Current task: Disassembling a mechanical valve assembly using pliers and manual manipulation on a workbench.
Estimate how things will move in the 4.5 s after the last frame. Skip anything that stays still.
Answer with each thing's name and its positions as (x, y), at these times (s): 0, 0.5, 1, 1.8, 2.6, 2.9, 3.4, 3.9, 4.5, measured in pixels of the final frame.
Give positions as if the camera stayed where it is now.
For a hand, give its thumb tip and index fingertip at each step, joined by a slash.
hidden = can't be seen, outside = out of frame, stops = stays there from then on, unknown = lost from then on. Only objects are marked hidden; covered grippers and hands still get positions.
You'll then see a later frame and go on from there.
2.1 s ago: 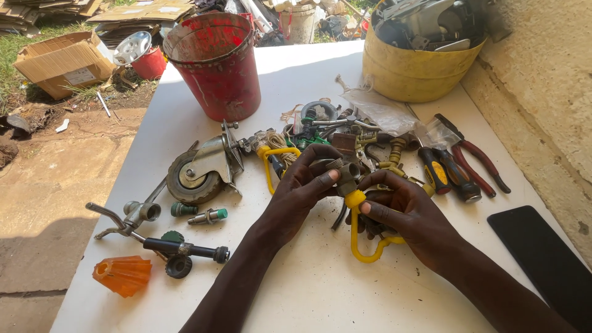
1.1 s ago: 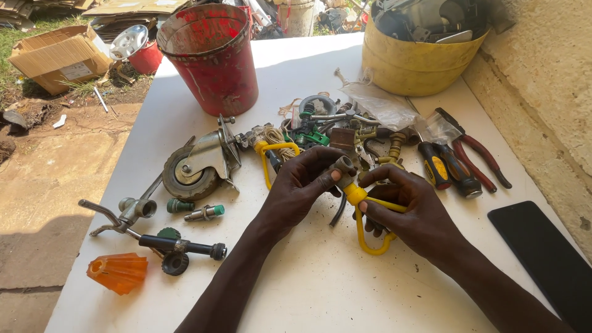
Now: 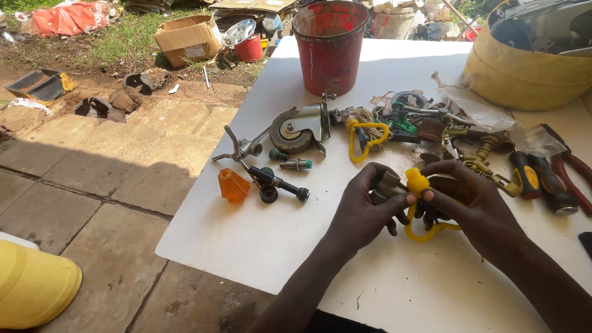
yellow heart-shaped plastic sprinkler: (425, 205) (409, 219) (267, 221) (287, 213) stops
grey metal tee pipe fitting: (388, 188) (372, 203) (235, 208) (247, 217) hidden hidden (257, 203) stops
brass impact sprinkler valve assembly: (481, 162) (481, 162) (481, 162) (481, 162) (481, 162) (481, 162) (481, 162) (499, 148) (454, 148)
left hand: (415, 196)/(396, 184) (402, 209)/(393, 194) (256, 212)/(255, 196) (266, 217)/(249, 192) (277, 226)/(289, 205) (267, 217)/(282, 200) (476, 183)/(501, 164) (499, 156)/(494, 140) (457, 150)/(472, 132)
right hand: (425, 197)/(421, 178) (419, 200)/(399, 188) (414, 203)/(400, 187) (411, 208)/(397, 200) (405, 212)/(395, 210) (429, 190)/(420, 188) (550, 135)/(525, 115) (561, 128)/(549, 108) (540, 115)/(506, 121)

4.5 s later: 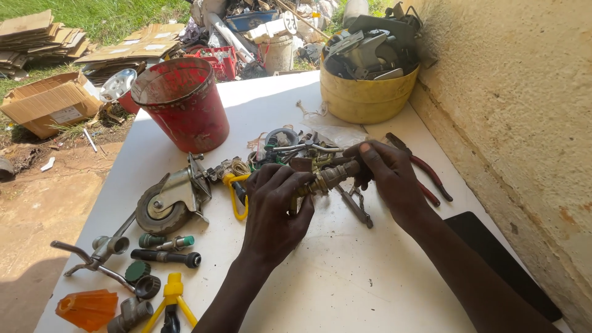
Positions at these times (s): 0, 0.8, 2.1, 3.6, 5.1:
brass impact sprinkler valve assembly: (322, 180) (306, 196) (305, 203) (305, 207) (317, 210)
left hand: (309, 196)/(315, 176) (298, 206)/(297, 190) (302, 209)/(296, 199) (304, 212)/(297, 206) (324, 217)/(309, 210)
right hand: (364, 145)/(345, 153) (330, 165)/(335, 191) (323, 181)/(317, 180) (322, 175)/(333, 198) (313, 176)/(330, 216)

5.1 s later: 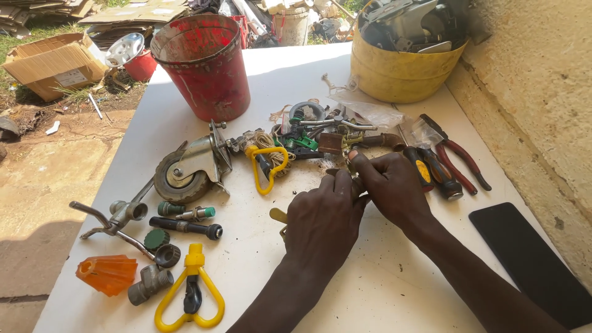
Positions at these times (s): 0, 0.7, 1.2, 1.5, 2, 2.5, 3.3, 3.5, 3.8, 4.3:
brass impact sprinkler valve assembly: (350, 190) (353, 196) (328, 180) (328, 180) (319, 189) (310, 174) (296, 177) (291, 178) (283, 179) (286, 179)
red-handled pliers: (450, 151) (450, 151) (445, 139) (443, 132) (468, 125) (384, 158) (340, 194) (335, 189) (328, 189) (332, 191)
left hand: (362, 197)/(345, 188) (365, 208)/(346, 209) (349, 180)/(338, 189) (347, 179)/(335, 189) (339, 186)/(322, 197) (312, 184)/(308, 185) (306, 181)/(298, 180) (306, 177)/(295, 182) (293, 165)/(285, 183) (300, 169)/(293, 185)
right hand: (352, 152)/(369, 196) (358, 161)/(383, 190) (429, 121)/(436, 127) (445, 149)/(455, 149) (484, 116)/(472, 120) (378, 176)/(382, 203) (351, 223)/(349, 231) (359, 218)/(355, 199) (346, 222)/(338, 184) (357, 229)/(344, 186)

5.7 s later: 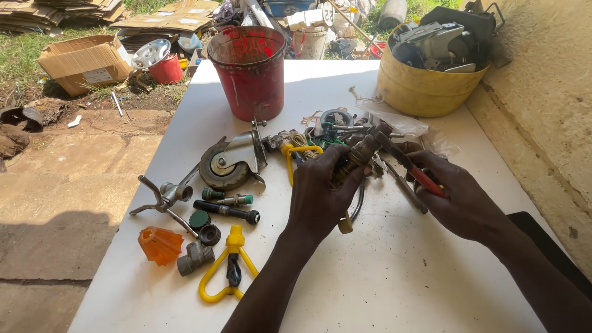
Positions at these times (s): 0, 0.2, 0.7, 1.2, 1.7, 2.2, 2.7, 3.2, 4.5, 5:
brass impact sprinkler valve assembly: (353, 163) (352, 161) (351, 161) (354, 162) (354, 161) (352, 160) (357, 157) (361, 164) (343, 175) (347, 176)
red-handled pliers: (407, 165) (405, 167) (399, 166) (402, 169) (402, 168) (397, 169) (409, 161) (408, 166) (385, 173) (386, 178)
left hand: (369, 168)/(357, 157) (365, 169)/(357, 162) (364, 168)/(353, 162) (363, 170)/(353, 161) (361, 172)/(351, 163) (361, 169)/(344, 180) (360, 166)/(356, 166) (366, 171)/(367, 174) (362, 176)/(351, 169) (367, 177)/(359, 176)
right hand: (421, 190)/(400, 165) (421, 194)/(398, 168) (407, 192)/(391, 178) (416, 197)/(407, 201) (409, 194)/(415, 204) (405, 194)/(401, 189) (415, 191)/(400, 178) (414, 190)/(400, 181) (395, 195)/(390, 186) (400, 203)/(384, 176)

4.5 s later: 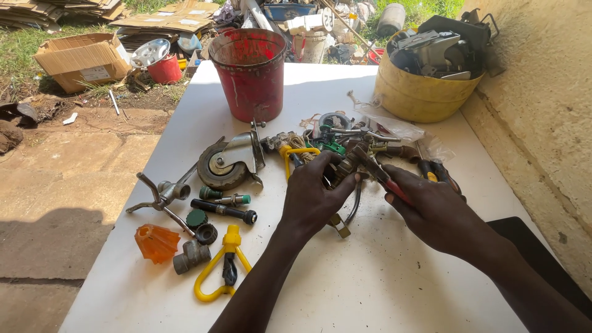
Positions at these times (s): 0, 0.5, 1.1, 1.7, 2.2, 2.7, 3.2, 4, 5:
brass impact sprinkler valve assembly: (339, 176) (343, 177) (335, 175) (330, 170) (331, 166) (329, 171) (346, 169) (324, 202) (334, 193)
red-handled pliers: (380, 175) (382, 179) (365, 179) (360, 183) (365, 181) (359, 180) (391, 170) (485, 147) (472, 139)
left hand: (357, 178)/(347, 170) (362, 178)/(354, 178) (358, 172)/(345, 195) (357, 171)/(348, 181) (342, 167)/(338, 189) (342, 167)/(342, 186) (361, 162)/(358, 178) (329, 152)/(331, 159) (301, 150)/(324, 147)
right hand: (389, 197)/(385, 188) (395, 205)/(379, 178) (390, 195)/(370, 155) (385, 200)/(376, 171) (384, 190)/(372, 166) (383, 193)/(365, 166) (409, 181)/(387, 124) (493, 152)/(478, 151) (409, 169)/(408, 166)

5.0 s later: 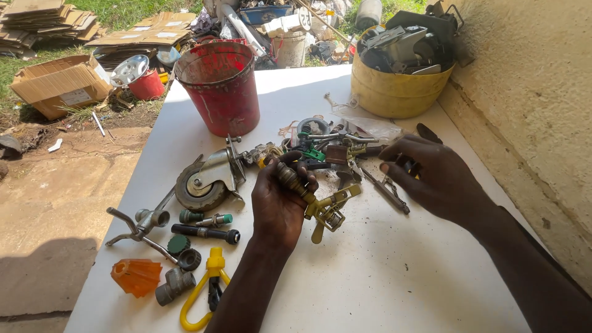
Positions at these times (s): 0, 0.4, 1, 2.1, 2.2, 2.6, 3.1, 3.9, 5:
brass impact sprinkler valve assembly: (313, 200) (301, 187) (337, 177) (318, 165) (317, 163) (313, 163) (316, 171) (314, 170) (307, 165)
left hand: (275, 160)/(298, 155) (249, 157)/(276, 146) (297, 159)/(307, 166) (270, 155)/(287, 155) (266, 153)/(283, 158) (261, 152)/(280, 163) (270, 156)/(284, 167) (264, 155)/(281, 164) (255, 156)/(276, 164)
right hand: (384, 169)/(384, 165) (327, 181)/(313, 187) (362, 159)/(349, 153) (339, 176)/(331, 180) (337, 181)/(330, 182) (337, 191)/(328, 181) (346, 184)/(338, 152) (341, 184)/(337, 147) (334, 202)/(325, 180)

